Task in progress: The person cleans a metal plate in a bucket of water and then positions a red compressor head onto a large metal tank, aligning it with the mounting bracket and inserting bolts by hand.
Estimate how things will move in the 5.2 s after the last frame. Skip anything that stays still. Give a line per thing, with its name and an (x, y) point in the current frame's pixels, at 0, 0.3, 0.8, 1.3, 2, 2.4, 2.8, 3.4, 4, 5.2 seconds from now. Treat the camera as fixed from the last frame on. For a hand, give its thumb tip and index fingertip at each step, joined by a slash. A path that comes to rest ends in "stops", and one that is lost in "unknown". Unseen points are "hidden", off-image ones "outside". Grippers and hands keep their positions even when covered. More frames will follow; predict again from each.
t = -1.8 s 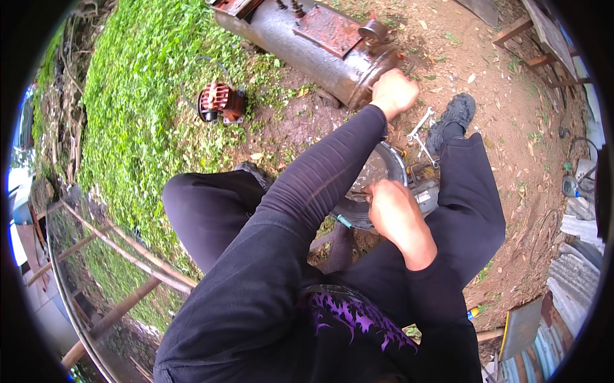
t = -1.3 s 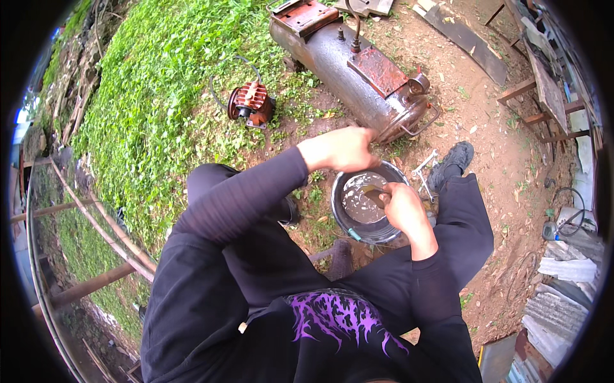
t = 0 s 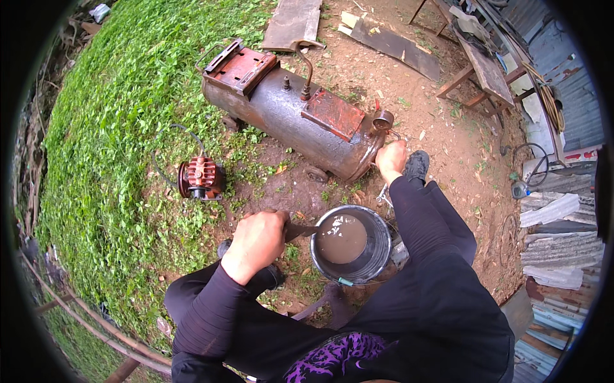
rusty metal air compressor tank: (293, 115) (292, 116) (305, 110) (307, 110) (307, 110) (307, 114) (315, 130) (326, 139) (326, 139) (303, 151)
wet brown sandpaper sheet: (299, 230) (300, 230) (291, 231) (303, 212) (339, 209) (337, 223) (343, 212) (343, 231) (357, 233) (286, 160)
left hand: (283, 229)/(282, 226) (285, 226)/(282, 224) (278, 230)/(274, 228) (292, 211)/(291, 207) (189, 86)/(190, 97) (180, 82)/(187, 80) (193, 140)/(201, 138) (199, 164)/(207, 167) (203, 184)/(193, 178) (211, 178)/(204, 174)
right hand: (388, 147)/(398, 145) (390, 150)/(395, 149) (419, 124)/(421, 121) (414, 148)/(425, 137) (352, 213)/(345, 207) (351, 227)/(341, 220) (357, 217)/(353, 212) (352, 232)/(350, 222) (358, 237)/(360, 238) (293, 167)/(288, 153)

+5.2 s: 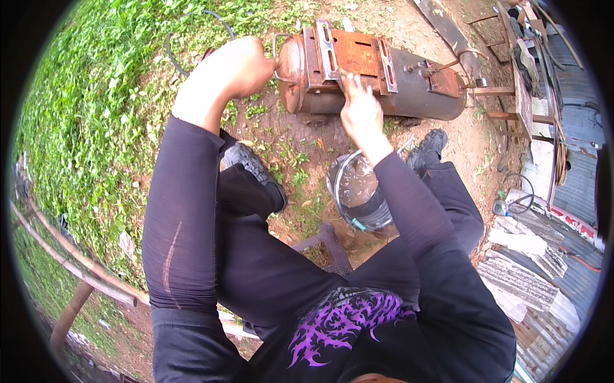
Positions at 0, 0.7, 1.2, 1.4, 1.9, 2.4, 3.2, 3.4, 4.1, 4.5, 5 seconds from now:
wet brown sandpaper sheet: (342, 80) (365, 103) (360, 98) (358, 105) (364, 102) (377, 94) (323, 49) (307, 31) (322, 46) (311, 55) (312, 64)
left hand: (273, 62)/(256, 58) (270, 70)/(253, 60) (347, 93)/(338, 93) (355, 97)/(346, 94) (351, 91)/(352, 89) (361, 97)/(360, 98) (322, 58)/(324, 48) (308, 41)/(307, 21) (318, 56)/(314, 35) (315, 62)/(312, 63) (317, 73)/(310, 85)
right hand: (349, 90)/(346, 75) (377, 101)/(370, 96) (378, 106)/(391, 85) (379, 110)/(387, 96) (391, 96)/(395, 95) (403, 87)/(405, 87) (400, 117)/(396, 105) (388, 133)/(384, 123) (399, 154)/(395, 137) (396, 153)/(390, 137) (391, 155)/(386, 136)

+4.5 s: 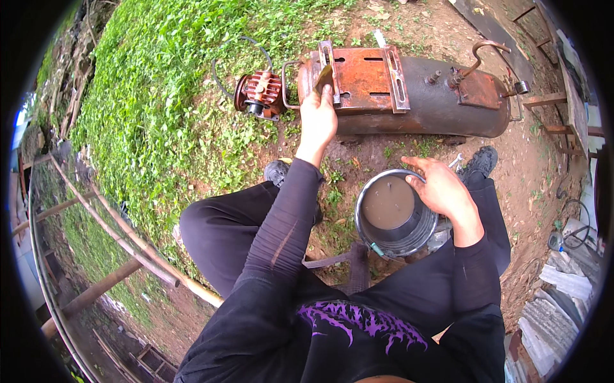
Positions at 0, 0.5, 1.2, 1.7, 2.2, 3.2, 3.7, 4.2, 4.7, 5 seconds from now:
wet brown sandpaper sheet: (324, 79) (324, 88) (309, 59) (295, 105) (355, 114) (273, 132) (311, 118) (315, 125) (364, 107) (322, 122)
left hand: (327, 86)/(329, 86) (328, 97)/(327, 108) (315, 66)/(316, 72) (305, 114)/(287, 101) (361, 121)/(340, 109) (283, 127)/(282, 135) (315, 114)/(306, 114) (328, 120)/(323, 119) (362, 112)/(358, 109) (331, 117)/(328, 113)
right hand: (411, 179)/(408, 160) (405, 181)/(403, 160) (398, 187)/(400, 164) (399, 192)/(400, 168) (398, 190)/(400, 168) (407, 197)/(404, 173) (405, 192)/(399, 173) (404, 191)/(399, 169) (404, 193)/(399, 172) (409, 189)/(403, 167)

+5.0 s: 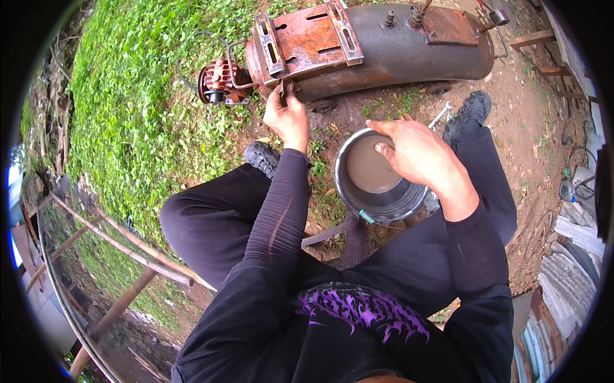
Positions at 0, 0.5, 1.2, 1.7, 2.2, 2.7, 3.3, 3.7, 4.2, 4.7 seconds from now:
wet brown sandpaper sheet: (284, 92) (278, 95) (297, 87) (255, 109) (273, 89) (268, 87) (269, 89) stops
left hand: (293, 85)/(289, 82) (291, 88)/(289, 89) (301, 84)/(299, 83) (266, 101)/(264, 105) (279, 83)/(272, 82) (276, 84)/(265, 80) (277, 87)/(271, 86) (276, 96)/(276, 85) (277, 95)/(275, 86) (279, 91)/(276, 90)

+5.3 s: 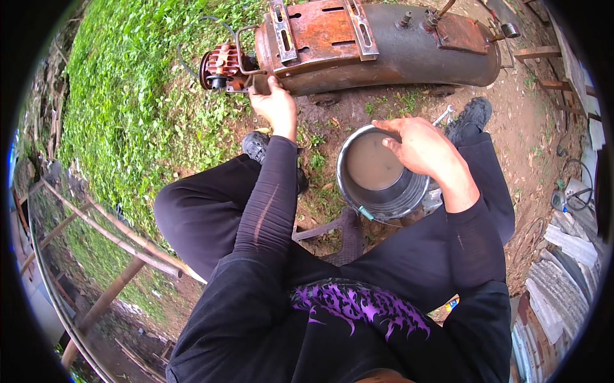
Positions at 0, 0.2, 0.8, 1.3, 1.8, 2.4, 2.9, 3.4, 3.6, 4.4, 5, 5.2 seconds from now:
wet brown sandpaper sheet: (261, 84) (308, 74) (338, 69) (313, 75) (252, 92) (297, 69) (259, 94) (360, 106) (380, 160) hidden hidden hidden
left hand: (271, 80)/(267, 79) (318, 74)/(313, 73) (333, 75)/(337, 68) (323, 69)/(318, 72) (257, 93)/(257, 90) (306, 70)/(297, 73) (247, 111)/(251, 105) (357, 120)/(355, 116) (379, 158)/(366, 158) (364, 155)/(358, 154) (376, 162)/(373, 158) (368, 157)/(366, 155)
right hand: (388, 142)/(378, 123) (388, 142)/(378, 122) (387, 142)/(377, 124) (391, 140)/(381, 124) (391, 141)/(382, 122) (396, 140)/(388, 116) (400, 142)/(393, 123) (419, 134)/(416, 118) (430, 130)/(430, 116) (454, 123)/(457, 105) (457, 127)/(457, 98) (454, 128)/(454, 98)

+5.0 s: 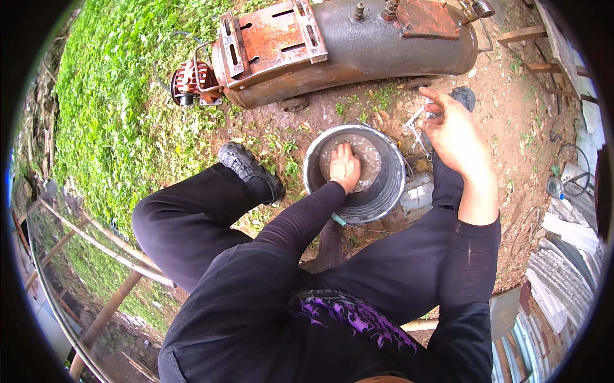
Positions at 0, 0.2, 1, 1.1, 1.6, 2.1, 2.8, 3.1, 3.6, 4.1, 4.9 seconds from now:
wet brown sandpaper sheet: hidden hidden (229, 86) (242, 85) (242, 90) (239, 98) (339, 157) (350, 163) (297, 83) (284, 79) (295, 86)
left hand: (354, 163)/(352, 159) (346, 159)/(345, 157) (243, 83)/(230, 83) (256, 86)/(238, 89) (252, 89)/(228, 95) (261, 98)/(238, 104) (340, 159)/(331, 162) (346, 162)/(341, 167) (282, 94)/(285, 67) (281, 75)/(275, 85) (286, 103)/(289, 75)
right hand: (428, 123)/(426, 90) (423, 123)/(422, 91) (398, 114)/(392, 79) (397, 116)/(391, 81) (399, 119)/(393, 86) (395, 119)/(389, 85) (400, 121)/(399, 89) (405, 122)/(405, 90) (394, 116)/(391, 82) (393, 114)/(386, 82) (388, 116)/(383, 86)

